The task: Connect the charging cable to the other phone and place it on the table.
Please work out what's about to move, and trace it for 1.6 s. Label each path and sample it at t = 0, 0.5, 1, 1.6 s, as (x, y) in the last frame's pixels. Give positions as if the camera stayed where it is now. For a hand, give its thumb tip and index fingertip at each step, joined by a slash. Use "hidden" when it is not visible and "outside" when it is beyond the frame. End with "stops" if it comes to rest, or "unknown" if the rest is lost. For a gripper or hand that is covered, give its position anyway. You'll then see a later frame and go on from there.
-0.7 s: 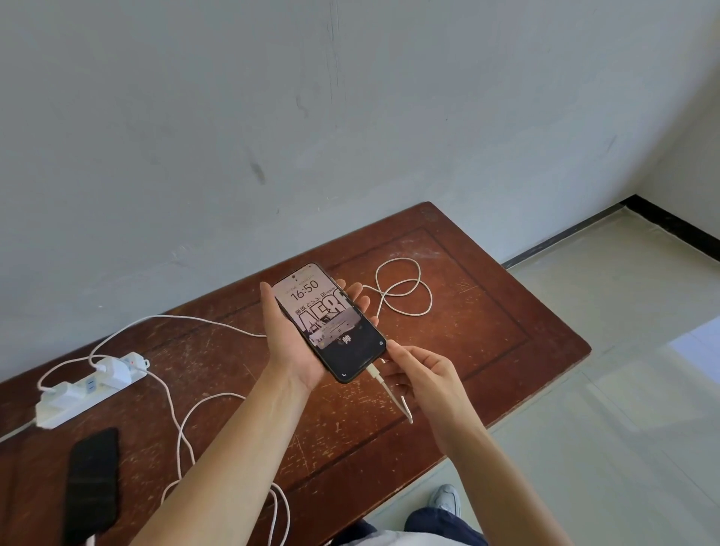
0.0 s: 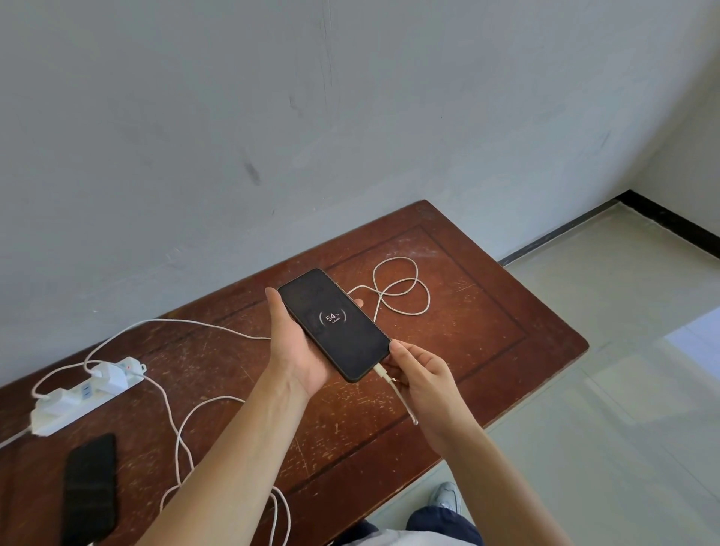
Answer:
black smartphone with lit screen: (334, 323) (327, 346) (359, 366) (374, 368)
left hand: (273, 290)/(335, 288) (299, 341)/(324, 332) (339, 358)/(352, 358) (353, 357)/(358, 365)
right hand: (392, 342)/(371, 346) (382, 391)/(402, 390) (437, 372)/(435, 371) (445, 372)/(444, 370)

